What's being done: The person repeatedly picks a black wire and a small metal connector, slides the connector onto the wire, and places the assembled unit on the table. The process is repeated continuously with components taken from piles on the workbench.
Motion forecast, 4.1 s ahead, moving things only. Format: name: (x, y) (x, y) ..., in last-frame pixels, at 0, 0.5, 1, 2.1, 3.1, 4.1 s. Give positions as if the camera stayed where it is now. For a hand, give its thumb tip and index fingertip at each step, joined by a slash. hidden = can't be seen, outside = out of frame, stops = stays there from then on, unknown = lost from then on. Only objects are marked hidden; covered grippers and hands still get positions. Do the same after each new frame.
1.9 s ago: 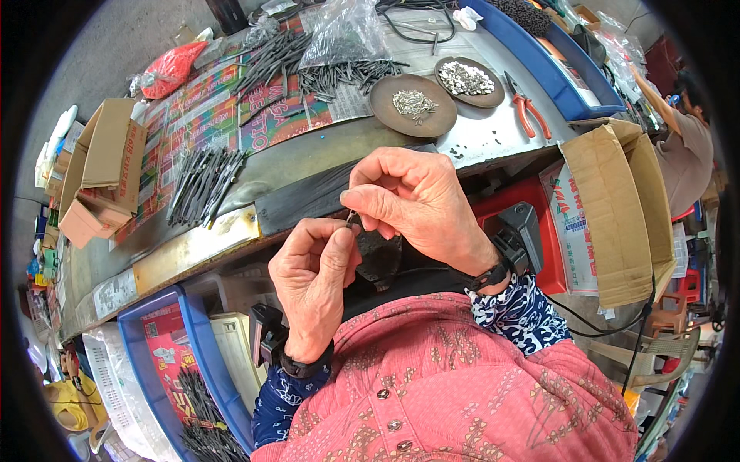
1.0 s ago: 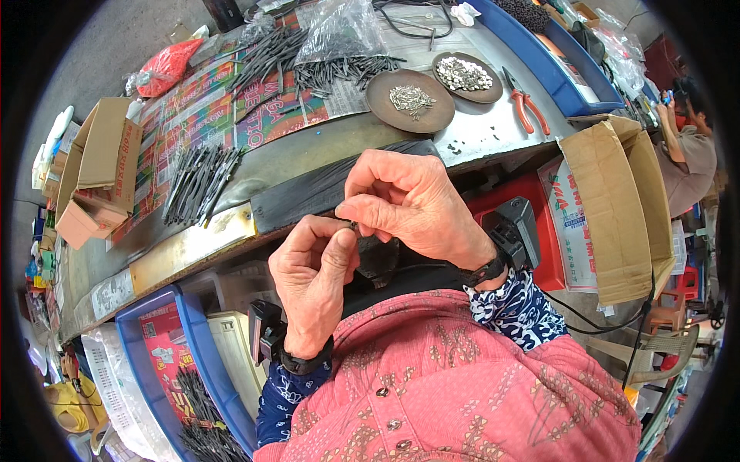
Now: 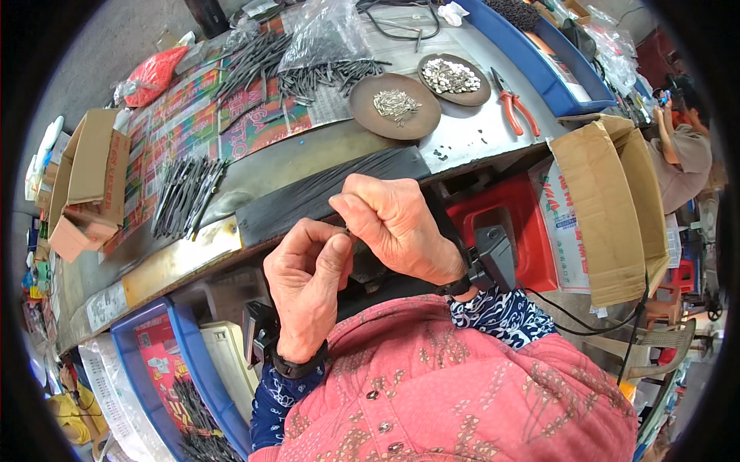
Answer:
red-handled pliers: (510, 102) (510, 102) (504, 97) (360, 156) (512, 103) (510, 104)
black wire with metal connector: (347, 231) (329, 197) (328, 166) (342, 174) (330, 172) (342, 187)
left hand: (344, 237)/(344, 246) (324, 209)/(328, 209) (326, 177)/(328, 171) (335, 181)/(335, 177) (326, 182)/(327, 175) (336, 201)/(330, 188)
right hand: (335, 201)/(349, 210) (449, 116)/(459, 113) (500, 114)/(518, 96) (380, 178)/(382, 154) (501, 114)/(516, 120) (448, 113)/(458, 94)

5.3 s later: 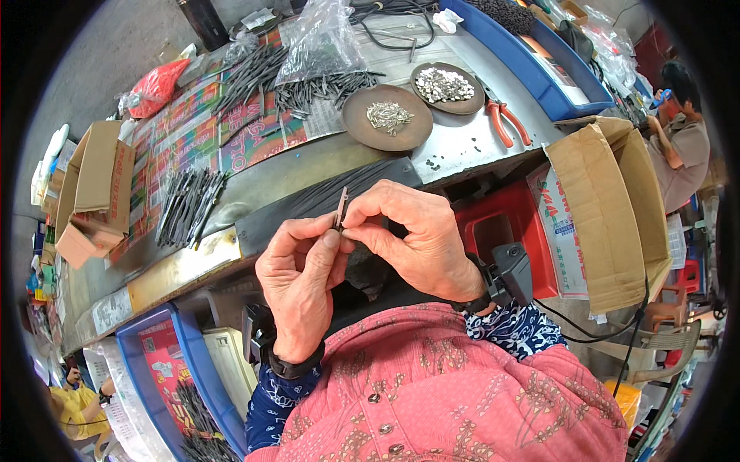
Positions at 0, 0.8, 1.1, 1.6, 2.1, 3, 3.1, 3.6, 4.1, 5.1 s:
black wire with metal connector: (340, 213) (343, 225) (336, 217) (332, 214) (327, 215) (325, 213) (325, 215) (326, 209) (328, 207) (338, 178)
left hand: (331, 235)/(331, 220) (330, 245)/(333, 232) (328, 239)/(329, 226) (324, 239)/(324, 224) (320, 236)/(320, 225) (318, 244)/(317, 227) (317, 246)/(318, 230) (319, 240)/(317, 234) (323, 239)/(320, 232) (316, 207)/(323, 195)
right hand: (350, 229)/(352, 218) (348, 234)/(365, 205) (342, 236)/(357, 215) (331, 232)/(343, 220) (330, 225)/(346, 187) (318, 228)/(340, 189) (320, 229)/(341, 200) (316, 227)/(337, 227) (317, 223)/(340, 225) (340, 184)/(356, 189)

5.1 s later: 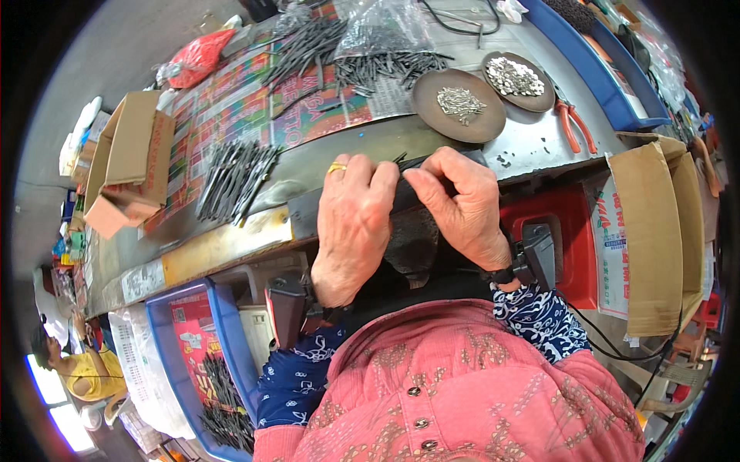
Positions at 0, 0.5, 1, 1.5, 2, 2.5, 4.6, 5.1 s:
black wire with metal connector: (405, 164) (254, 184) (214, 175) (210, 165) hidden hidden hidden hidden
black wire with metal connector: hidden hidden hidden hidden (289, 104) (304, 98) (402, 214) (404, 216)
left hand: (378, 191)/(386, 180) (259, 194)/(259, 187) (221, 190)/(220, 183) (208, 180)/(208, 176) (262, 133)/(259, 129) (294, 102)/(293, 102) (395, 228)/(397, 204) (396, 231)/(399, 209)
right hand: (409, 172)/(424, 179) (427, 197)/(447, 196) (461, 161)/(476, 162) (460, 147)/(471, 120) (466, 149)/(475, 136) (471, 149)/(475, 141) (418, 206)/(424, 198) (416, 205)/(418, 201)

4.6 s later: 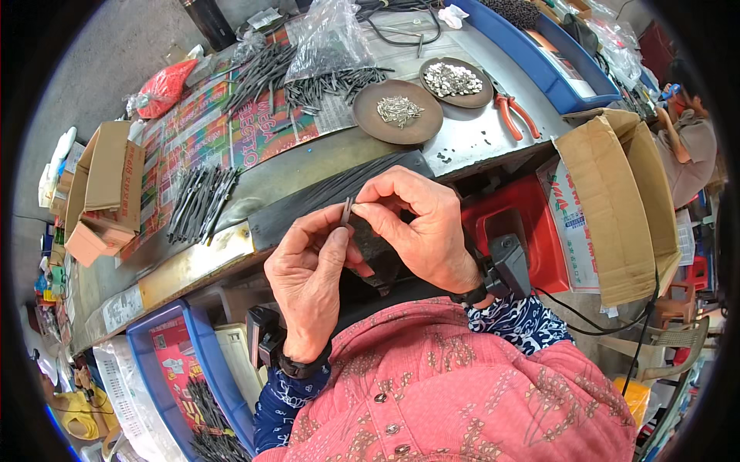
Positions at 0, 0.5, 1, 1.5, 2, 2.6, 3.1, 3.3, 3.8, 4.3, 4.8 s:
black wire with metal connector: (346, 215) (348, 216) (349, 218) (346, 219) (351, 222) (315, 210) (314, 221) (315, 221) (299, 222) (299, 230) (324, 234)
left hand: (342, 229)/(342, 208) (344, 232)/(345, 212) (346, 234)/(347, 213) (347, 234)/(345, 212) (351, 234)/(352, 218) (316, 216)/(314, 215) (313, 223)/(309, 228) (312, 223)/(310, 228) (299, 226)/(301, 231) (298, 233)/(302, 241) (321, 237)/(323, 245)
right hand: (361, 206)/(365, 198) (359, 206)/(362, 202) (357, 209)/(360, 205) (355, 210)/(359, 209) (355, 211)/(353, 205) (343, 144)/(344, 136) (307, 126)/(314, 123) (313, 126)/(316, 125) (312, 129)/(314, 124) (326, 168)/(329, 157) (346, 220)/(348, 202)

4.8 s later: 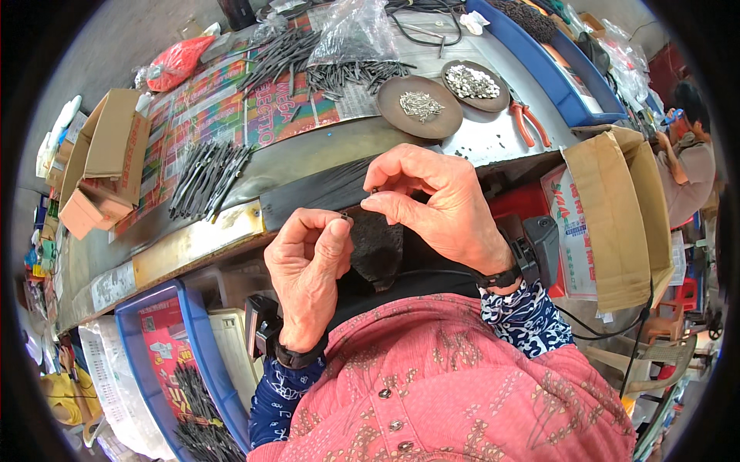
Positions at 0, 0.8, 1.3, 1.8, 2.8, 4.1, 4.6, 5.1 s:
black wire with metal connector: (346, 216) (367, 219) (367, 224) (372, 223) (364, 211) (381, 220) (380, 226) (361, 195)
short black wire piece: (376, 191) (374, 208) (369, 216) (369, 208) (369, 194) (386, 211) (376, 198) (366, 186)
left hand: (342, 219)/(341, 228) (361, 225)/(362, 227) (361, 229)/(360, 232) (371, 227)/(366, 231) (355, 224)/(358, 227) (373, 229)/(370, 235) (378, 231)/(367, 243) (355, 205)/(356, 207)
right hand: (370, 204)/(373, 187) (372, 189)/(383, 183) (362, 198)/(375, 194) (365, 199)/(384, 198) (376, 218)/(371, 214) (385, 200)/(394, 197) (379, 194)/(393, 206) (497, 116)/(506, 120)

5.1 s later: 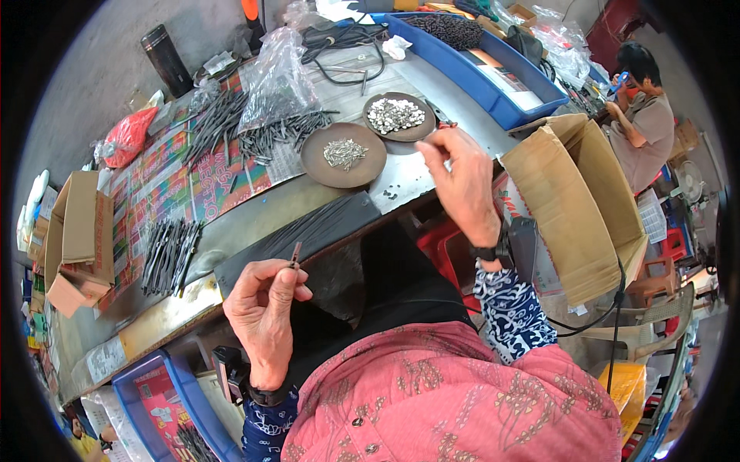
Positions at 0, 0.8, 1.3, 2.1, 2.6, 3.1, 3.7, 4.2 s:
red-handled pliers: (445, 124) (454, 130) (315, 200) (334, 199) (458, 133) (445, 122) (455, 132) (455, 132)
black wire with metal connector: (295, 259) (284, 225) (292, 226) (292, 226) (281, 240) (296, 250) stops
short black wire piece: (297, 249) (285, 218) (295, 220) (295, 220) (281, 233) (297, 243) stops
left hand: (290, 269)/(294, 269) (282, 236)/(285, 232) (289, 238)/(289, 233) (289, 235)/(289, 232) (279, 250)/(283, 249) (292, 260)/(293, 261) (300, 267)/(295, 259) (298, 269)/(293, 258)
right hand: (418, 146)/(430, 146) (453, 137)/(470, 122) (335, 213)/(341, 195) (353, 218)/(358, 200) (454, 143)/(468, 144) (438, 132)/(452, 125) (394, 144)/(390, 135) (398, 143)/(403, 140)

